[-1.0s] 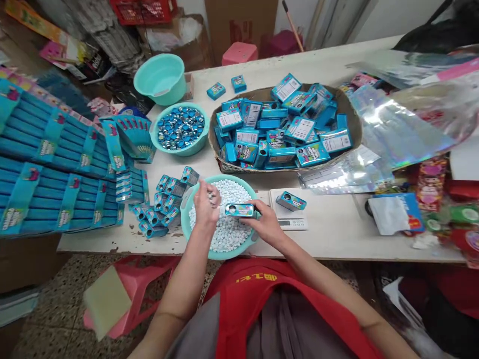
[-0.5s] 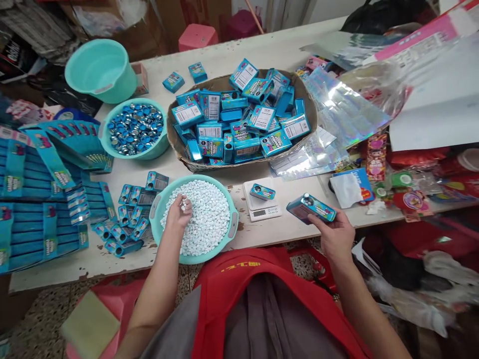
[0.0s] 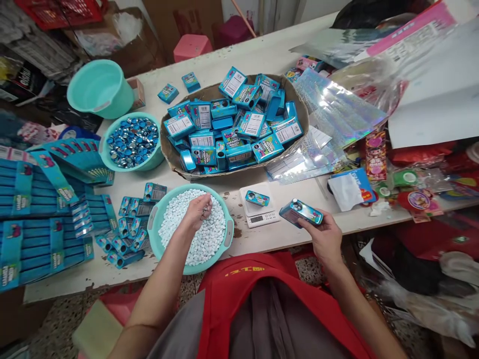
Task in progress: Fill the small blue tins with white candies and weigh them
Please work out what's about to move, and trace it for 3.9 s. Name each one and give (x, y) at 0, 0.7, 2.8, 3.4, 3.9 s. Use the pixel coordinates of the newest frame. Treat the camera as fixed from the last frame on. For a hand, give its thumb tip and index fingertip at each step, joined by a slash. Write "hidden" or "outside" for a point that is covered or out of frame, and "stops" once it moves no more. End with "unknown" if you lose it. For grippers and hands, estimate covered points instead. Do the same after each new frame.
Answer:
small blue candy tin: (257, 198) (202, 191) hidden hidden hidden
small blue candy tin: (302, 213) (266, 194) hidden hidden (189, 272)
left hand: (214, 193)/(212, 203) (196, 205)/(194, 202) unknown
right hand: (298, 218)/(309, 211) (265, 199)/(274, 191) unknown

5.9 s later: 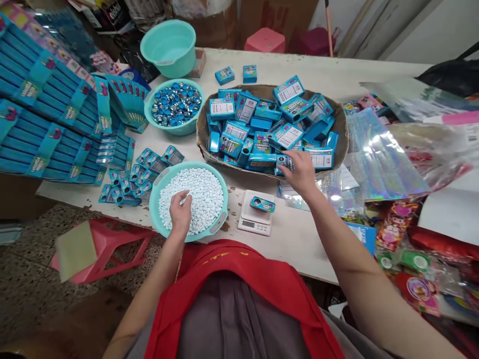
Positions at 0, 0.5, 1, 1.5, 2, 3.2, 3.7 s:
small blue candy tin: (263, 204) (263, 204) (263, 204) (263, 204) (263, 204) (240, 187) (157, 140)
small blue candy tin: hidden (271, 152) (324, 178) (320, 189) (330, 200) hidden (241, 185)
left hand: (189, 195)/(189, 191) (218, 191)/(221, 186) (199, 200)/(202, 198) (219, 192)/(219, 192) (252, 199)/(262, 198) (239, 192)/(241, 180) (160, 141)/(155, 139)
right hand: (278, 165)/(282, 154) (274, 159)/(280, 150) (317, 190)/(335, 190) (314, 200)/(330, 200) (325, 210)/(340, 211) unknown

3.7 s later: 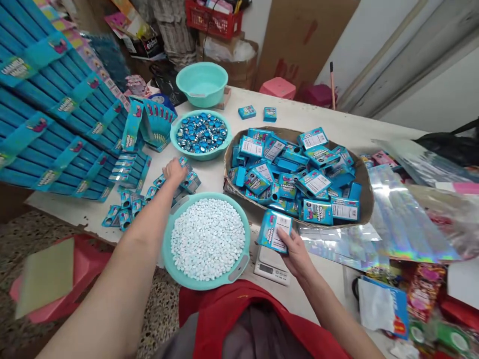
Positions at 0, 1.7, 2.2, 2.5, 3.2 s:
small blue candy tin: (182, 166) (180, 178) stops
small blue candy tin: (275, 231) (237, 237) (223, 240) (223, 239) (227, 236)
left hand: (184, 167)/(179, 163) (203, 216)/(206, 220) (199, 215)/(199, 219) (202, 213)/(200, 218) (199, 208)/(206, 216)
right hand: (277, 229)/(275, 225) (231, 244)/(237, 230) (218, 247)/(221, 235) (218, 246)/(222, 232) (217, 244)/(222, 230)

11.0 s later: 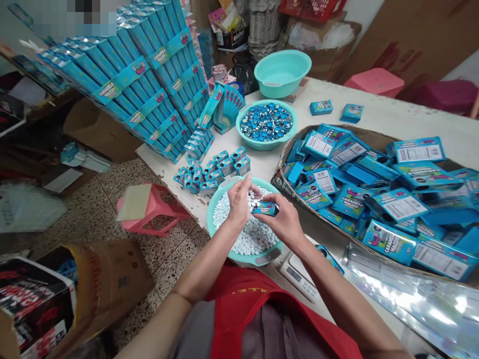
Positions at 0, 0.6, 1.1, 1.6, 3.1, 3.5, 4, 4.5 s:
small blue candy tin: (263, 208) (269, 206) (277, 206) (282, 211) (265, 204) (264, 207) (287, 211) (409, 310)
left hand: (251, 173)/(255, 188) (251, 172)/(258, 181) (250, 184)/(250, 187) (257, 201)/(253, 204) (246, 171)/(247, 185) (245, 172)/(250, 185) (239, 170)/(241, 185) (260, 202)/(258, 204)
right hand: (257, 210)/(263, 199) (260, 208)/(268, 198) (272, 211)/(283, 201) (275, 214)/(287, 206) (256, 209)/(263, 200) (258, 209)/(263, 201) (281, 213)/(292, 205) (405, 303)/(435, 313)

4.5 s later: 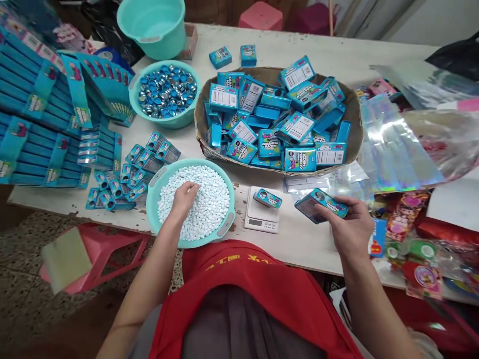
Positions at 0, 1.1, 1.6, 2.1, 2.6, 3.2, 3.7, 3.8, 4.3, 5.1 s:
small blue candy tin: (268, 198) (223, 188) (211, 193) (262, 194) (273, 203) (275, 204) (241, 198) (238, 199) (239, 196) (272, 204)
small blue candy tin: (322, 205) (307, 223) stops
left hand: (197, 185)/(196, 189) (189, 170)/(201, 168) (188, 179)/(193, 179) (188, 187)/(184, 180) (157, 177)/(153, 175) (204, 191)/(202, 188) (208, 176)/(225, 177) (209, 177)/(221, 179) (214, 181)/(215, 179) (190, 187)/(187, 182)
right hand: (317, 203)/(333, 198) (225, 191)/(225, 183) (210, 194)/(216, 184) (263, 202)/(270, 190) (288, 207)/(295, 197) (277, 213)/(284, 195) (242, 206)/(246, 195) (236, 203)/(240, 194) (238, 201)/(243, 191) (300, 207)/(300, 198)

